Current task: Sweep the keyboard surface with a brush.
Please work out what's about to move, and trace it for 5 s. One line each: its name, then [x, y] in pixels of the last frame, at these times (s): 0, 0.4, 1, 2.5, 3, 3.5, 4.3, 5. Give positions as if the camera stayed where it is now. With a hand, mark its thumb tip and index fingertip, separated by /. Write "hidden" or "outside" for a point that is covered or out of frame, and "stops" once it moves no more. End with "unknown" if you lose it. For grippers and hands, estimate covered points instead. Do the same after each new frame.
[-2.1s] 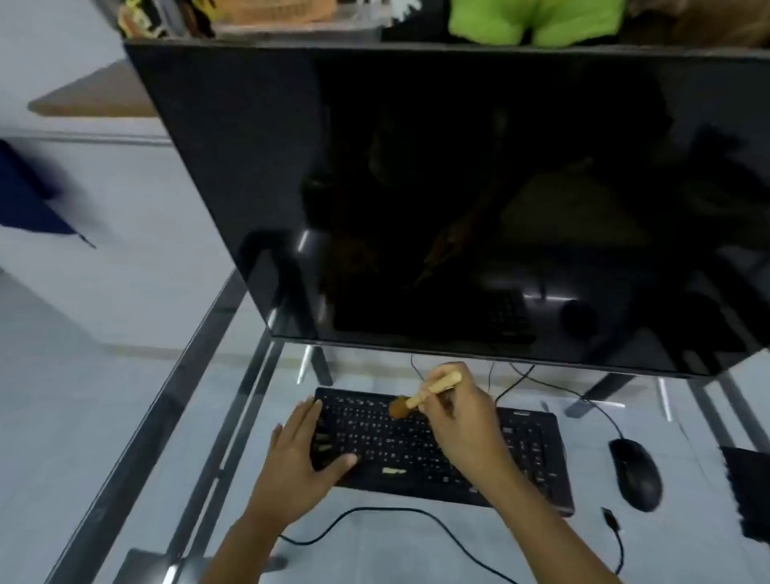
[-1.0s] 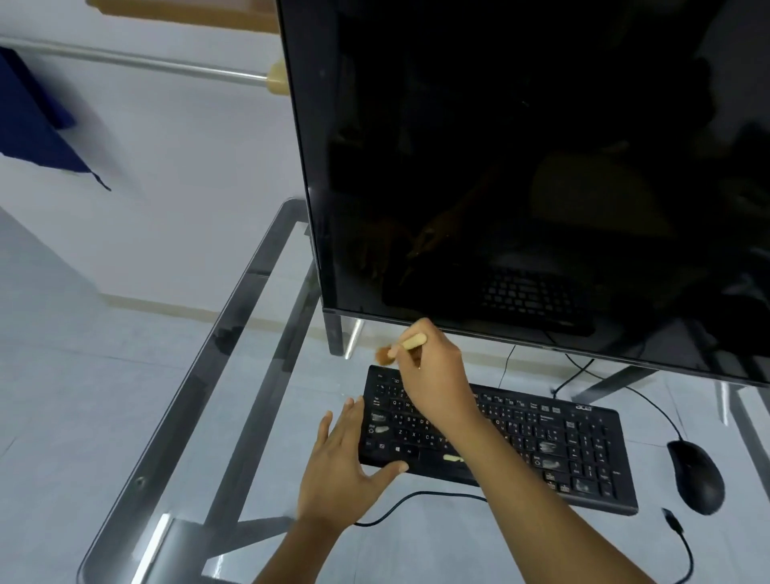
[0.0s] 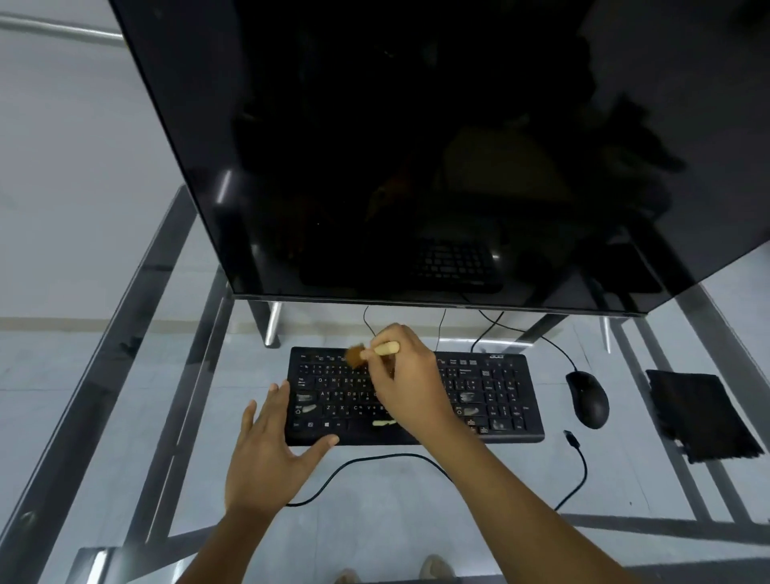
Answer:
small wooden-handled brush: [372, 352] [338, 407] [381, 350] [376, 332] [415, 345] [441, 350] [461, 384] [534, 353]
left hand: [334, 435]/[283, 380] [336, 437]/[284, 381] [336, 431]/[284, 381] [335, 433]/[289, 381] [340, 418]/[296, 364] [405, 448]/[372, 387] [433, 433]/[392, 378] [477, 429]/[443, 367]
right hand: [368, 350]/[373, 352] [336, 396]/[346, 397] [372, 348]/[378, 353] [373, 328]/[375, 332] [418, 336]/[420, 340] [445, 344]/[444, 348] [464, 367]/[463, 372] [538, 343]/[536, 350]

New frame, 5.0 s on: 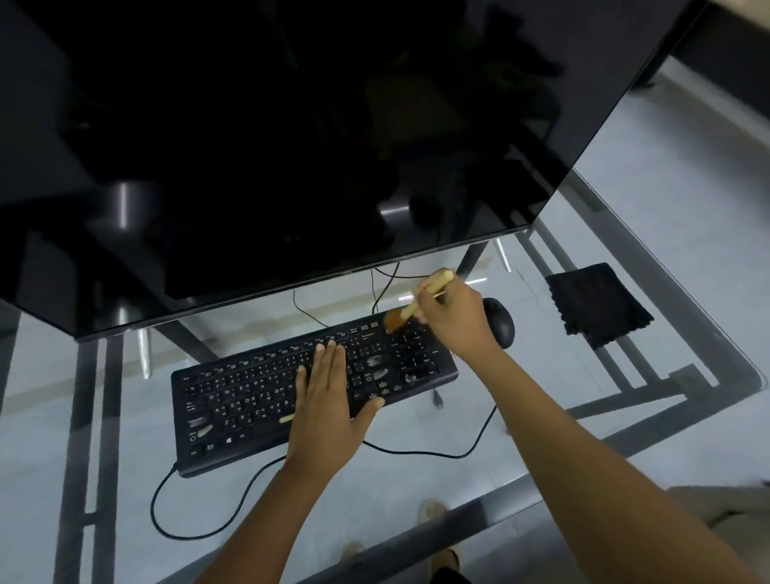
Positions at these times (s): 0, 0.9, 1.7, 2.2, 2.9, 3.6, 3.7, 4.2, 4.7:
small wooden-handled brush: [419, 300] [464, 306] [457, 316] [437, 300] [379, 291] [334, 361] [343, 338] [344, 336] [283, 341]
left hand: [381, 394]/[337, 342] [389, 403]/[342, 351] [386, 398]/[342, 353] [374, 404]/[332, 359] [329, 419]/[293, 386] [325, 422]/[289, 387] [326, 419]/[292, 386] [236, 440]/[171, 412] [246, 452]/[179, 416]
right hand: [420, 289]/[421, 296] [461, 299]/[459, 308] [453, 299]/[459, 309] [437, 293]/[439, 295] [378, 293]/[376, 292] [331, 349]/[330, 353] [338, 334]/[338, 339] [342, 332]/[340, 335] [285, 335]/[280, 338]

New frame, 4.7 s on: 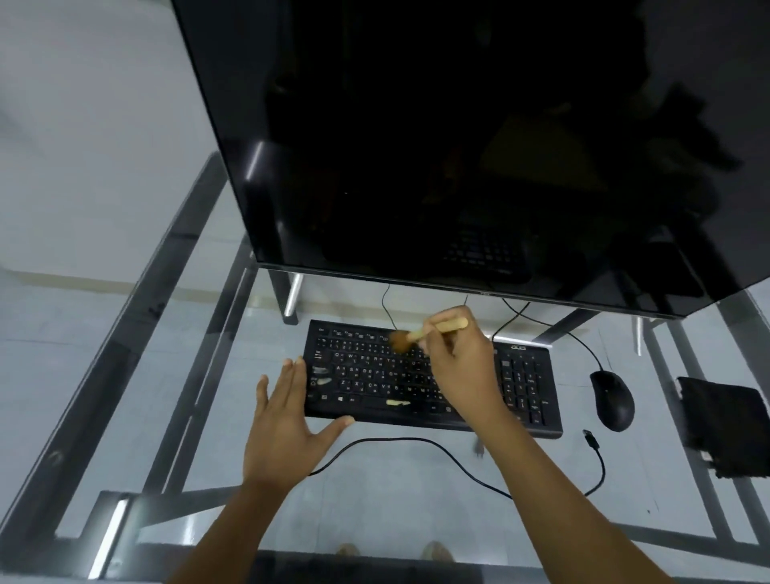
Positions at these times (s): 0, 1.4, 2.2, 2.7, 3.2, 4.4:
small wooden-handled brush: [427, 332] [344, 299] [347, 357] [388, 317] [358, 300] [409, 333]
right hand: [429, 327]/[427, 329] [345, 298]/[342, 299] [346, 337]/[350, 345] [385, 307]/[386, 311] [356, 295]/[356, 298] [407, 325]/[405, 330]

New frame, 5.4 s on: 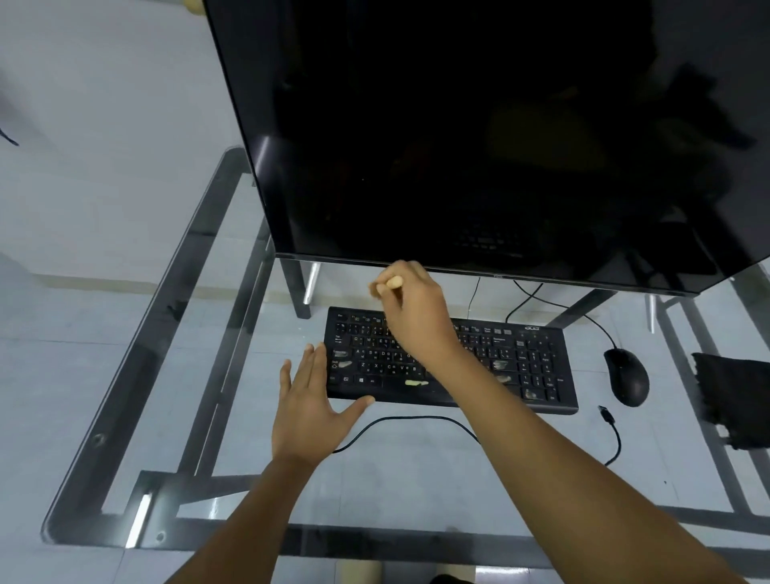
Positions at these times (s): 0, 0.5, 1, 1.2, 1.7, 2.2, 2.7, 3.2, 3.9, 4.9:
small wooden-handled brush: [386, 285] [432, 313] [392, 323] [382, 292] [337, 288] [352, 299] [441, 320] [458, 325] [502, 317] [544, 306]
left hand: [373, 394]/[322, 344] [371, 396]/[321, 344] [376, 393]/[329, 342] [374, 390]/[325, 342] [369, 389]/[321, 340] [368, 389]/[318, 339] [420, 386]/[385, 334] [426, 397]/[396, 347] [419, 407]/[399, 351] [487, 395]/[448, 334]
right hand: [385, 287]/[382, 287] [437, 305]/[433, 309] [389, 304]/[398, 308] [381, 273]/[390, 279] [333, 283]/[338, 287] [348, 278]/[351, 282] [442, 296]/[447, 306] [467, 311]/[465, 316] [507, 307]/[504, 310] [543, 302]/[538, 305]

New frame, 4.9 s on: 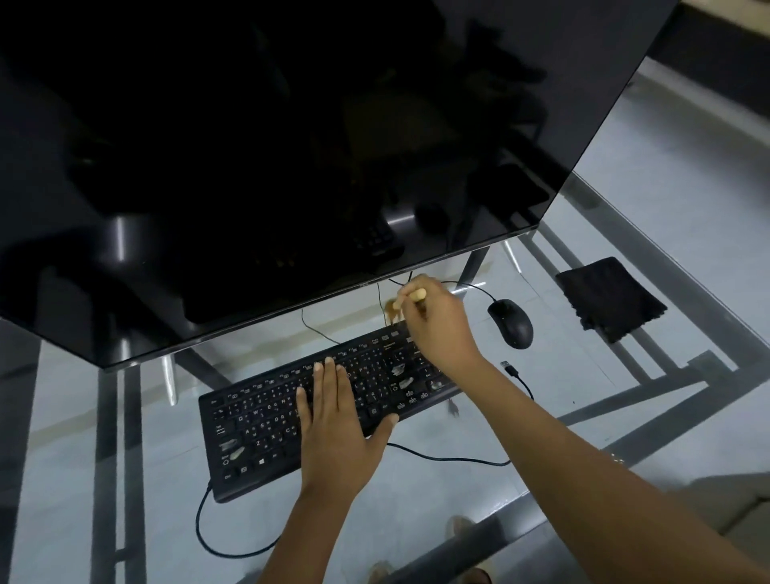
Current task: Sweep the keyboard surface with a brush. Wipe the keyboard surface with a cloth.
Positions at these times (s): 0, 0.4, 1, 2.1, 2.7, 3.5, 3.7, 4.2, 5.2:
small wooden-handled brush: [405, 302] [421, 323] [476, 294] [453, 298] [363, 340] [335, 363] [368, 333] [393, 350] [536, 312]
left hand: [393, 410]/[337, 366] [401, 405]/[346, 359] [404, 409]/[349, 365] [396, 409]/[349, 367] [355, 421]/[301, 387] [357, 412]/[298, 374] [376, 398]/[322, 355] [399, 402]/[347, 355] [529, 311]/[514, 279]
right hand: [403, 299]/[400, 303] [431, 301]/[428, 305] [479, 285]/[476, 290] [457, 289]/[455, 294] [363, 321]/[365, 328] [337, 340]/[334, 347] [371, 318]/[369, 325] [405, 343]/[409, 339] [550, 343]/[562, 337]

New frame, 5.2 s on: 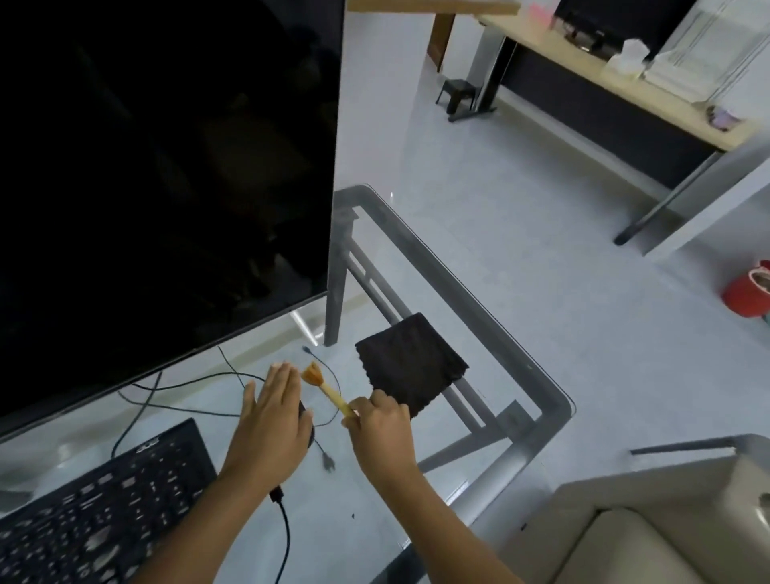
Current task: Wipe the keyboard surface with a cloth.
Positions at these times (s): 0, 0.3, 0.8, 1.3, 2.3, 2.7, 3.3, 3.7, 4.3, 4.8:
small wooden-handled brush: [333, 395] [346, 408] stops
black cleaning cloth: [410, 360] [400, 366] [404, 368] [126, 485] [41, 579] outside outside outside outside outside
left hand: [307, 407]/[292, 367] [362, 375]/[359, 343] [379, 345]/[371, 345] [28, 496]/[14, 507] outside outside outside outside outside outside
right hand: [343, 435]/[353, 427] [409, 348]/[410, 339] [434, 340]/[433, 338] [156, 435]/[124, 423] outside outside outside outside outside outside

